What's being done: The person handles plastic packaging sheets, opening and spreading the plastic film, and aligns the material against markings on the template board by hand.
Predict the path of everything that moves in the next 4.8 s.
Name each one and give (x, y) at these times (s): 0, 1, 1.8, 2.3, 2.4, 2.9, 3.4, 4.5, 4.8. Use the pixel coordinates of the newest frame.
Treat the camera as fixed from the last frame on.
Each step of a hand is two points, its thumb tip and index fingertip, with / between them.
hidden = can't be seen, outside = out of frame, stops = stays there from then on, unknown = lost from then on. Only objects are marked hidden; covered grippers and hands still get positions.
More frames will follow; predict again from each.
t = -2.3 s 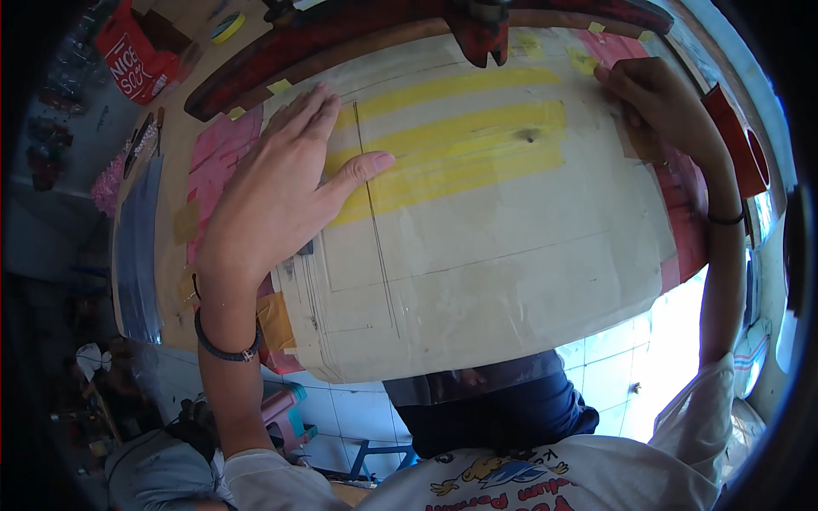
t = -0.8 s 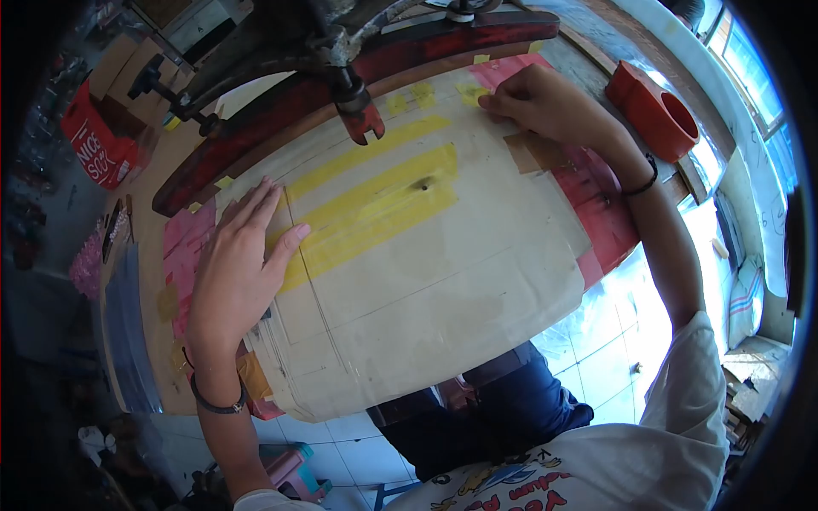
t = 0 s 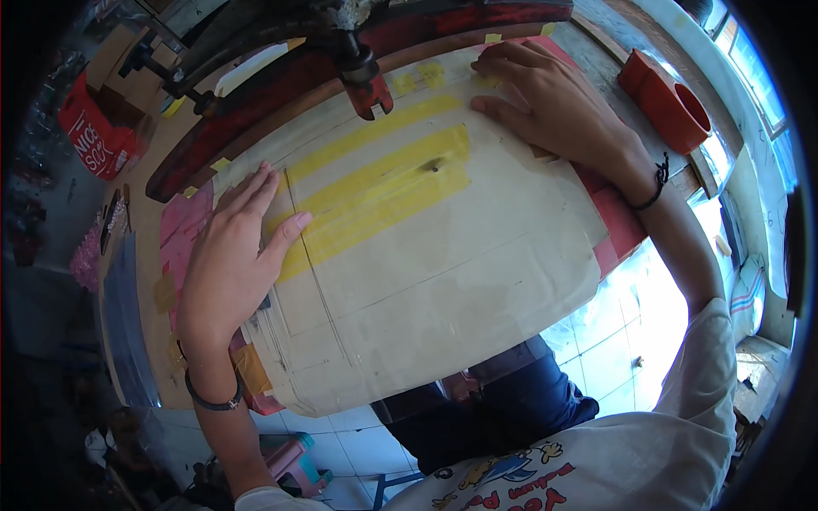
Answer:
clear plastic sheet: (412, 255) (405, 257) (407, 258) (403, 260) (402, 261) (384, 269) (378, 269) (393, 269) (402, 262)
left hand: (298, 217)/(266, 173) (319, 232)/(299, 169) (307, 194)/(254, 151) (288, 201)/(252, 164) (279, 208)/(258, 175) (268, 253)/(252, 229) (270, 255)/(251, 256) (266, 258)/(227, 263) (270, 262)/(225, 264)
right hand: (481, 100)/(485, 62) (467, 125)/(463, 70) (457, 116)/(448, 62) (479, 120)/(467, 75) (483, 116)/(471, 87) (487, 132)/(482, 122) (502, 137)/(485, 129) (500, 193)/(493, 154) (505, 204)/(506, 159)

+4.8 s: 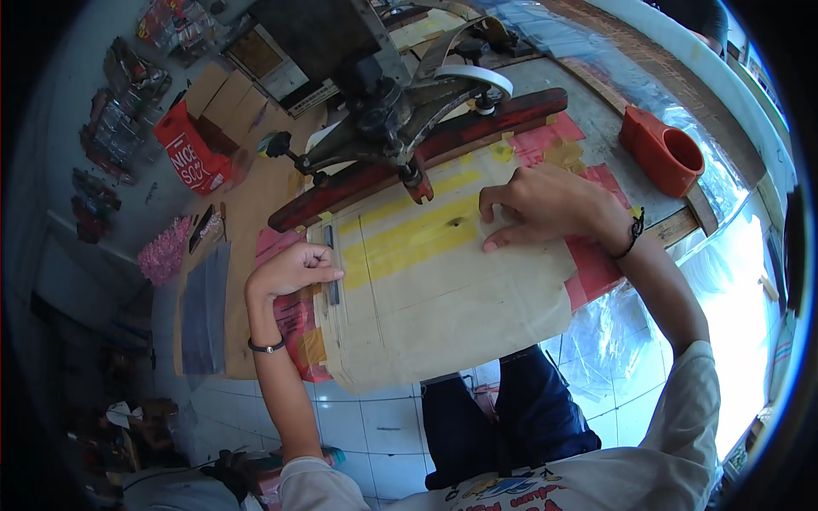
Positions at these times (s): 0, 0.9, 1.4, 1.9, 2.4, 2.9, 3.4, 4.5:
left hand: (344, 275)/(313, 272) (344, 280)/(331, 285) (341, 278)/(330, 286) (340, 274)/(328, 282) (336, 285)/(323, 289) (335, 286)/(319, 291) (337, 276)/(323, 287) (340, 274)/(330, 287)
right hand: (494, 249)/(502, 218) (491, 239)/(530, 222) outside/(489, 479) unknown

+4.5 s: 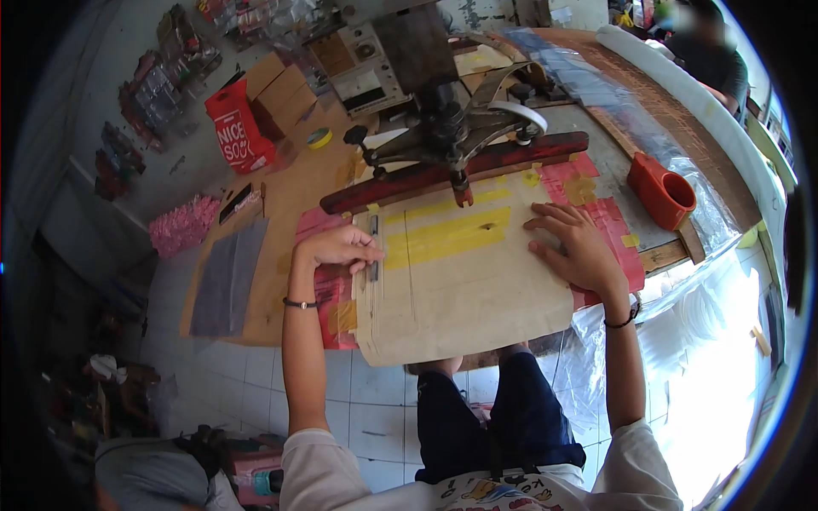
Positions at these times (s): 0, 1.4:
left hand: (383, 255)/(371, 266) (387, 261)/(402, 231)
right hand: (537, 246)/(534, 226) (498, 227)/(496, 198)

